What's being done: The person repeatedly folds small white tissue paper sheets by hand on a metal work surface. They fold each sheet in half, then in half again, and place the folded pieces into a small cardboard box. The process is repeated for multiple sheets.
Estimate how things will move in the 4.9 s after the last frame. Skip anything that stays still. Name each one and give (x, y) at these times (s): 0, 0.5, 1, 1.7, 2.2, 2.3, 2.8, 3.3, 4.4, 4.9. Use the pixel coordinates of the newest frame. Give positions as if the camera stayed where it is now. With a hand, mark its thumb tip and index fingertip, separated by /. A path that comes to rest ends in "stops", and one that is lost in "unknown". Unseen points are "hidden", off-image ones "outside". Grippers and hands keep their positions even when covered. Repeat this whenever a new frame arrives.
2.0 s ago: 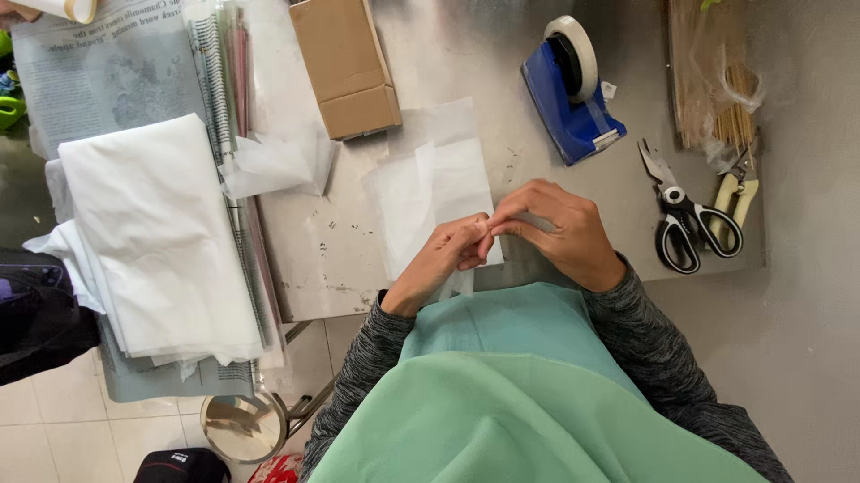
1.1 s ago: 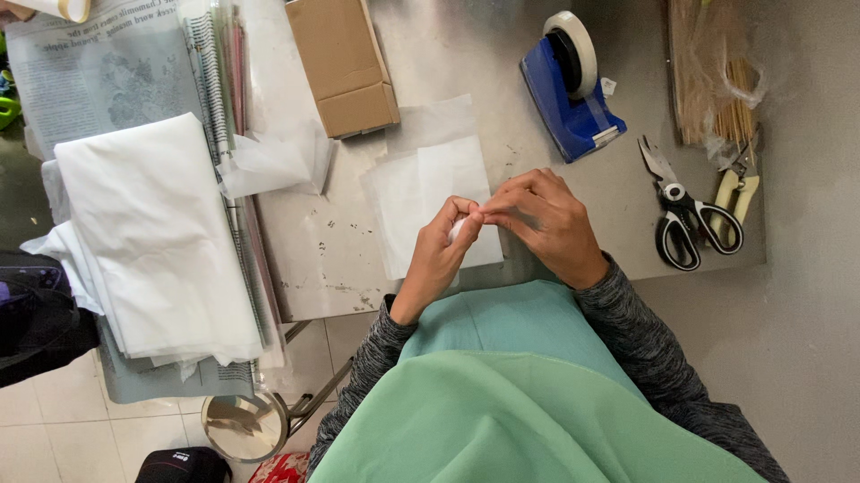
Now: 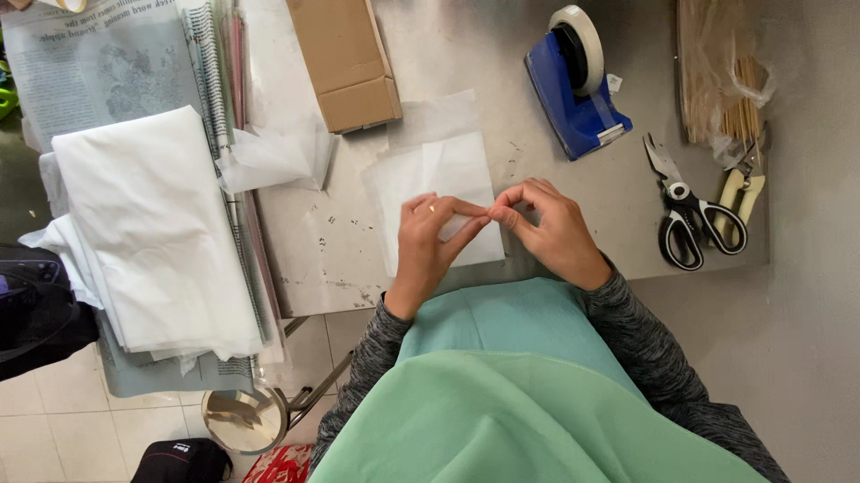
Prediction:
white tissue paper sheet: (456, 228) (439, 229) (421, 246) (410, 245) (470, 241) (471, 244) (470, 251) (470, 255) (438, 282) (462, 244)
left hand: (487, 220)/(483, 213) (460, 204)/(461, 204) (404, 201)/(406, 201) (388, 201)/(392, 201) (462, 193)/(466, 194) (463, 195)/(469, 196) (471, 208)/(473, 204) (475, 218)/(479, 213) (486, 247)/(489, 252) (489, 222)/(479, 214)
right hand: (490, 210)/(496, 214) (617, 117)/(632, 114) (621, 113)/(617, 127) (613, 156)/(626, 156) (523, 220)/(525, 142) (499, 218)/(506, 134) (482, 207)/(479, 156) (483, 216)/(471, 190) (479, 246)/(482, 241) (487, 209)/(492, 209)

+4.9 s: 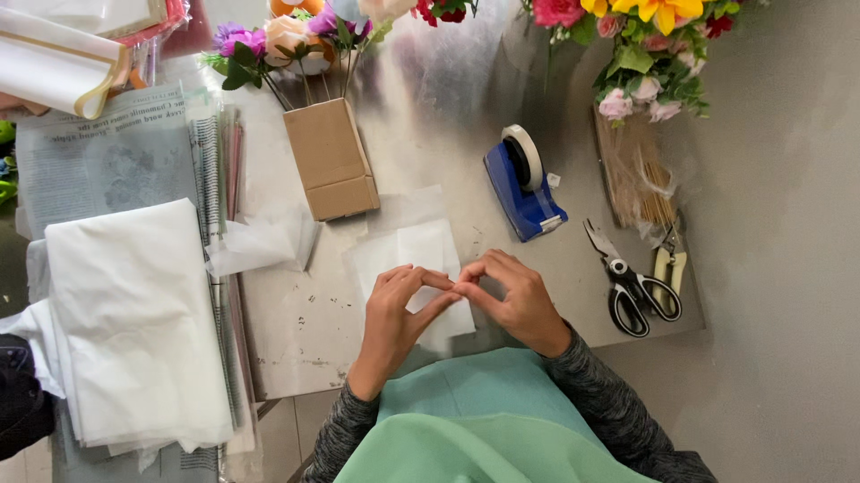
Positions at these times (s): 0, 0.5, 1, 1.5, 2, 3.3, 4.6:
white tissue paper sheet: (435, 317) (431, 349) (457, 329) (416, 336) (456, 308) (472, 324) (450, 335)
left hand: (458, 296)/(449, 289) (461, 299)/(464, 314) (474, 286)/(466, 283) (472, 304)/(479, 311) (485, 296)/(471, 277) (476, 290)/(472, 270) (467, 300)/(467, 298)
right hand: (455, 285)/(460, 285) (457, 307)/(465, 298) (472, 280)/(475, 280) (468, 304)/(467, 299) (480, 285)/(485, 282) (478, 284)/(475, 275) (473, 293)/(466, 286)

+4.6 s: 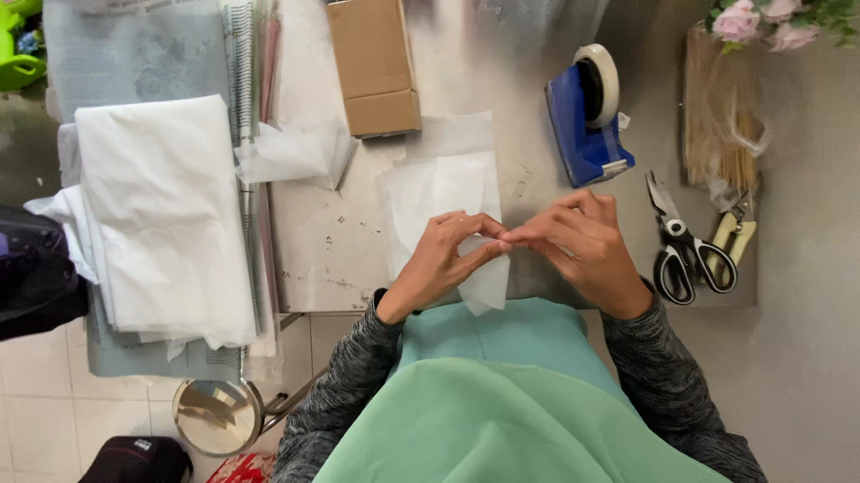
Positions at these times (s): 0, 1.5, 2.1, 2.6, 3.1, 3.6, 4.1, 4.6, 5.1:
white tissue paper sheet: (484, 278) (271, 143) stops
white tissue paper sheet: hidden (441, 214) (450, 215) (657, 169) (583, 138) (461, 224) (461, 237) (441, 222) (450, 218)
left hand: (508, 244)/(507, 242) (290, 173)/(223, 177) (427, 240)/(422, 256) (445, 246)/(429, 226) (457, 222)/(469, 204) (428, 198)/(472, 177) (404, 204)/(442, 180) (384, 215)/(449, 191) (456, 222)/(466, 194)
right hand: (515, 238)/(510, 229) (473, 242)/(460, 222) (476, 244)/(478, 240) (743, 166)/(739, 184) (577, 210)/(576, 184) (451, 280)/(430, 264) (448, 300)/(426, 283) (473, 212)/(469, 219) (476, 209)/(500, 200)

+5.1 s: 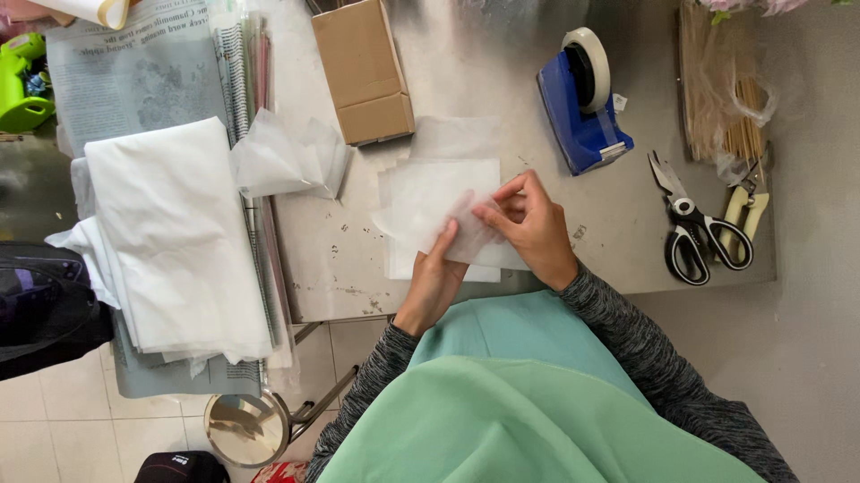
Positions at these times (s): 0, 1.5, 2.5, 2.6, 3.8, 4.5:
white tissue paper sheet: (450, 219) (462, 165) (505, 206) (503, 208) (503, 230) (498, 228)
left hand: (456, 222)/(464, 193) (435, 201)/(439, 187) (513, 206)/(525, 189) (507, 213)/(524, 198) (503, 213)/(516, 245) (505, 227)/(507, 233)
right hand: (475, 208)/(499, 197) (486, 192)/(482, 199) (525, 202)/(527, 200) (526, 200)/(526, 200) (516, 215)/(519, 211) (509, 223)/(514, 219)

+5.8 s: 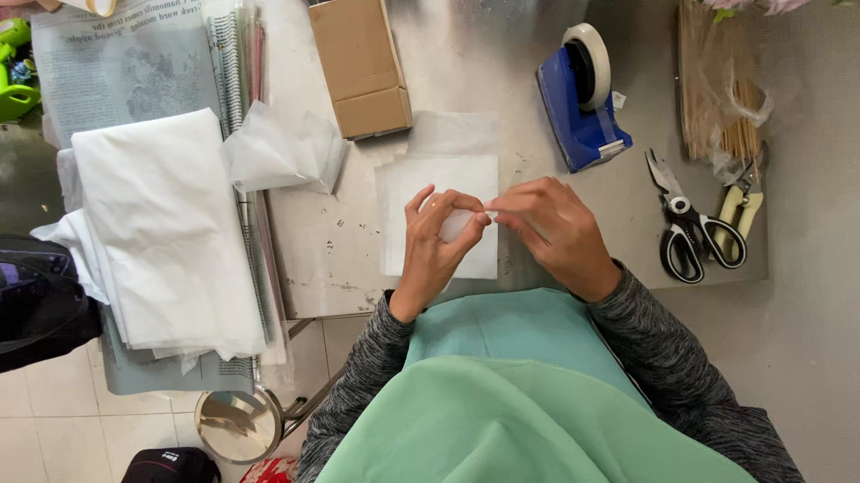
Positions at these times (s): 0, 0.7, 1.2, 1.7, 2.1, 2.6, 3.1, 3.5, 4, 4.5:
white tissue paper sheet: (460, 224) (481, 232) (435, 251) (437, 249) (447, 247) (465, 245) (470, 259) (469, 267) (469, 283) (469, 250)
left hand: (488, 214)/(485, 212) (496, 220)/(496, 222) (451, 219)/(448, 217) (451, 217)/(448, 216) (453, 203)/(450, 205) (467, 197)/(469, 196) (483, 212)/(486, 209) (493, 224)/(497, 220) (491, 238)/(494, 240) (514, 250)/(494, 195)
right hand: (494, 215)/(491, 204) (508, 220)/(515, 215) (601, 142)/(608, 138) (612, 163)/(619, 175) (610, 170)/(623, 173) (558, 241)/(561, 167) (494, 224)/(494, 164) (501, 224)/(492, 184) (499, 243)/(489, 230) (507, 218)/(507, 218)

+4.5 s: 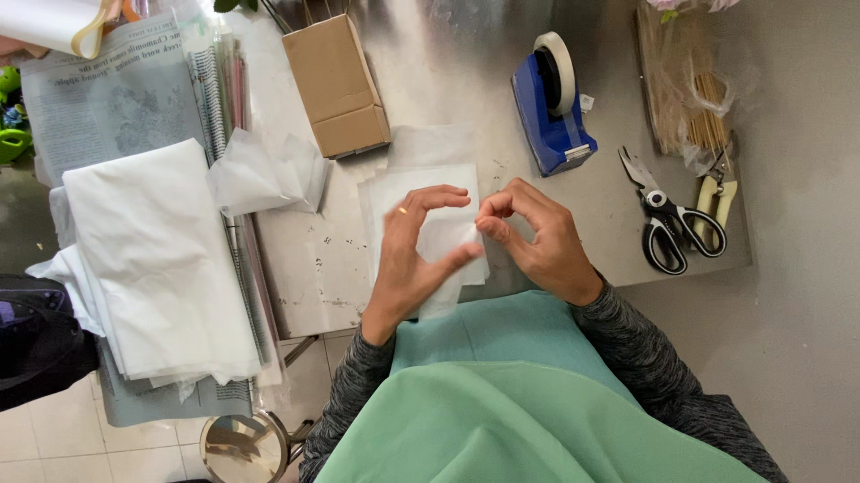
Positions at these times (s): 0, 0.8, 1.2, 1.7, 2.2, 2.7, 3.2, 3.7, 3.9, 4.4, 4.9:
white tissue paper sheet: (446, 255) (446, 300) (453, 228) (461, 262) (448, 287) (465, 234) (461, 277) (463, 228) (460, 257) (451, 193) (441, 181)
left hand: (487, 251)/(464, 200) (481, 251)/(490, 263) (492, 250)/(475, 198) (483, 229)/(479, 227) (485, 239)/(492, 255) (498, 222)/(484, 218) (490, 234)/(493, 232) (493, 212)/(475, 208) (490, 223)/(482, 219) (464, 218)/(494, 232) (496, 223)/(486, 225)
right hand: (479, 221)/(480, 221) (479, 252)/(479, 247) (490, 216)/(495, 217) (491, 222)/(488, 216) (484, 237)/(493, 233) (500, 212)/(503, 213) (494, 226)/(488, 219) (497, 208)/(495, 203) (492, 207)/(488, 209) (511, 183)/(503, 195) (498, 183)/(493, 216)

